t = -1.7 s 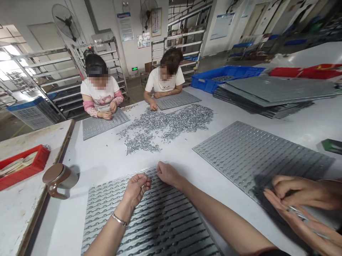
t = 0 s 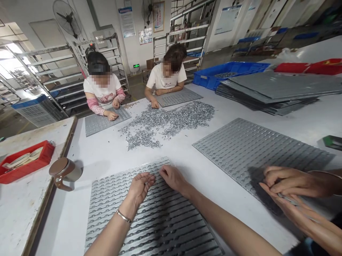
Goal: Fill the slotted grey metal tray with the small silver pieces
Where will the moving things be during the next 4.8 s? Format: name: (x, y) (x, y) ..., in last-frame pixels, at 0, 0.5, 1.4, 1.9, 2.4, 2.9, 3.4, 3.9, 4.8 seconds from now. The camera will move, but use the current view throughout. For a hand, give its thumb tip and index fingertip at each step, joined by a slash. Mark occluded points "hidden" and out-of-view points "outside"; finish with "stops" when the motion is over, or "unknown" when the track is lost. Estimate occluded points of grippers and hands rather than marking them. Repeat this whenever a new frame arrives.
handful of small silver pieces: (146, 185) (145, 188) (146, 188) (156, 189) hidden hidden hidden hidden hidden
left hand: (151, 177)/(148, 174) (151, 174)/(150, 177) (150, 176)/(149, 178) (148, 174)/(157, 178) (168, 197)/(165, 199) (165, 198)/(162, 201) (162, 201)/(160, 196) (155, 185)/(162, 186) (152, 206)/(153, 205)
right hand: (161, 170)/(162, 175) (161, 172)/(160, 174) (161, 176)/(162, 179) (162, 191)/(159, 195) (169, 180)/(170, 185) (164, 179)/(165, 179) (162, 175)/(163, 177) (164, 197)/(161, 202) unknown

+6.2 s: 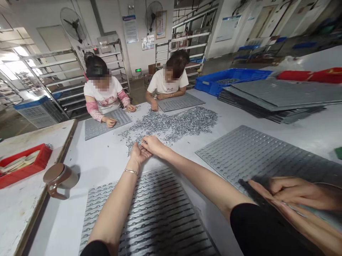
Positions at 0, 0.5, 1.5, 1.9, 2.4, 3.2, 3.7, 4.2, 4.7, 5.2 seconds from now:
handful of small silver pieces: (142, 146) (148, 172) (167, 251) (160, 243) (160, 247) (169, 251) outside outside outside (163, 246)
right hand: (143, 144)/(142, 144) (152, 170)/(148, 168) (173, 230)/(173, 235) (171, 206)/(171, 211) (169, 198)/(169, 199) (178, 224)/(175, 229) (173, 205)/(172, 209) (171, 204)/(170, 203) (175, 237)/(175, 242) (173, 207)/(171, 212)

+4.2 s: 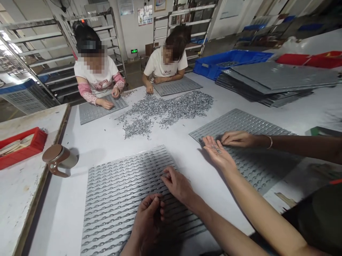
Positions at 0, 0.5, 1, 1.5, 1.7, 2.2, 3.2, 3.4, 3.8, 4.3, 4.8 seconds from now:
handful of small silver pieces: (158, 212) (163, 212) (156, 206) (163, 210) (163, 210) (160, 211) (171, 223) (169, 220) (166, 216) (163, 219) (168, 221)
left hand: (160, 197)/(161, 196) (167, 202)/(163, 204) (159, 197)/(158, 193) (164, 198)/(163, 203) (163, 198)/(164, 198) (159, 196)/(164, 198) (171, 206)/(176, 218) unknown
right hand: (164, 177)/(164, 176) (167, 199)/(167, 203) (166, 179)/(164, 183) (167, 197)/(166, 200) (170, 186)/(171, 192) (169, 183)/(168, 182) (175, 208)/(176, 217) (174, 210)/(173, 214) (173, 197)/(174, 204) (171, 189)/(170, 188) (173, 210)/(168, 210)

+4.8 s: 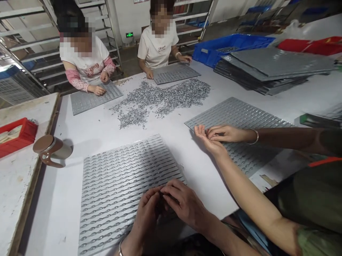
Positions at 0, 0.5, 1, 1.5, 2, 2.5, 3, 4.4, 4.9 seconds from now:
handful of small silver pieces: (160, 203) (161, 202) (165, 209) (156, 208) hidden hidden hidden (158, 208) (160, 208)
left hand: (161, 192)/(165, 189) (162, 192)/(165, 193) (167, 199)/(168, 205) (157, 192)/(155, 197) (164, 197)/(165, 219) (160, 194)/(160, 211) (158, 194)/(159, 196) (159, 197)/(158, 199) (160, 198)/(162, 201)
right hand: (166, 193)/(161, 194) (169, 189)/(165, 192) (170, 194)/(170, 201) (165, 177)/(163, 179) (167, 204)/(166, 208) (165, 200)/(164, 207) (169, 183)/(169, 190) (167, 182)/(166, 188) (166, 182)/(166, 186)

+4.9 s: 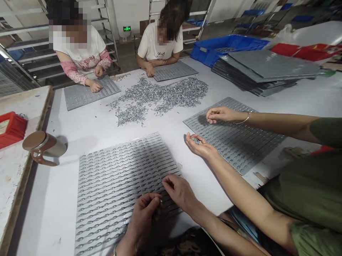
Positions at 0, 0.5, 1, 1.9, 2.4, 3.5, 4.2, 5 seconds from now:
handful of small silver pieces: (159, 206) (161, 204) (164, 208) (156, 207) (163, 210) (163, 216) (161, 218) (159, 216)
left hand: (160, 197)/(161, 199) (162, 196)/(160, 198) (164, 198)/(164, 204) (157, 196)/(155, 199) (165, 197)/(163, 208) (165, 208)/(163, 210) (164, 207)/(165, 205) (163, 203)/(164, 202)
right hand: (165, 180)/(164, 184) (167, 195)/(166, 199) (172, 195)/(170, 197) (166, 184)/(166, 187) (168, 201)/(169, 205) (167, 189)/(168, 192) (167, 189)/(164, 193) (173, 193)/(174, 199)

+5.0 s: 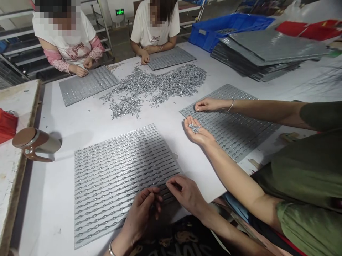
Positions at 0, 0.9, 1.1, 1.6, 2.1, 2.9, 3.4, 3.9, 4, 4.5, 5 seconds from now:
handful of small silver pieces: (154, 205) (158, 210) (159, 211) (161, 213) (159, 209) (154, 213) (154, 212) (168, 223) (167, 223) (162, 222) (155, 195)
left hand: (157, 193)/(159, 192) (161, 196)/(165, 209) (167, 203)/(167, 220) (164, 203)/(161, 207) (167, 207)/(161, 207) (156, 200)/(155, 199) (151, 197)/(158, 200) (169, 208)/(174, 217) (174, 217)/(171, 223) (164, 211)/(163, 221) (150, 176)/(159, 183)
right hand: (168, 183)/(168, 188) (164, 185)/(167, 187) (169, 199)/(169, 206) (168, 186)/(169, 190) (173, 205)/(170, 208) (177, 195)/(174, 197) (171, 191)/(169, 191) (173, 216)/(173, 220) (176, 216)/(176, 221) (169, 193)/(173, 197) (160, 197)/(155, 201)

